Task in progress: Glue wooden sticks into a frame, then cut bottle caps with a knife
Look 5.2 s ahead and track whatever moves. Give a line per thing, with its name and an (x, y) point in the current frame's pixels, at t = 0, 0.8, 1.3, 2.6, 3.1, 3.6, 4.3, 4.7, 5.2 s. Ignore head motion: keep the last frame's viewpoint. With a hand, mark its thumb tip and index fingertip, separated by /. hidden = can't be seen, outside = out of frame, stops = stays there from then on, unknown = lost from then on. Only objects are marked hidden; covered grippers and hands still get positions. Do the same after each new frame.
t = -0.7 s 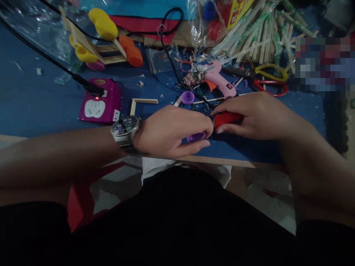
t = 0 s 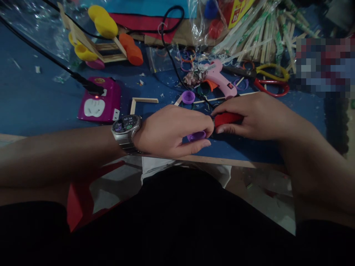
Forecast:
purple bottle cap: (196, 135) (195, 129) (189, 107) (190, 112) (190, 113) (189, 115) (189, 117) (193, 121) (192, 121)
red utility knife: (225, 120) (225, 118) (227, 113) (229, 113) (228, 114) (227, 114) (227, 115) (224, 117) (224, 118)
left hand: (207, 143)/(204, 139) (209, 137)/(207, 135) (215, 104)/(200, 116) (217, 132)/(199, 119) (218, 132)/(200, 118) (215, 132)/(199, 119) (211, 130)/(198, 122) (209, 135)/(202, 127) (211, 132)/(202, 128)
right hand: (216, 132)/(210, 120) (216, 130)/(211, 119) (219, 128)/(217, 113) (219, 129)/(216, 112) (220, 128)/(215, 113) (219, 129)/(215, 114) (218, 128)/(214, 119) stops

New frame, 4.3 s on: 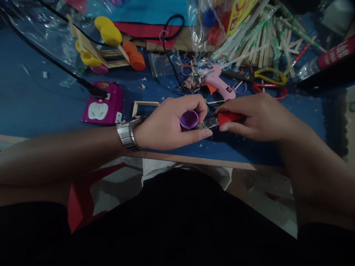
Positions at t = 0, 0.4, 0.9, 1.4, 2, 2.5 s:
left hand: (210, 132)/(198, 124) (208, 137)/(201, 129) stops

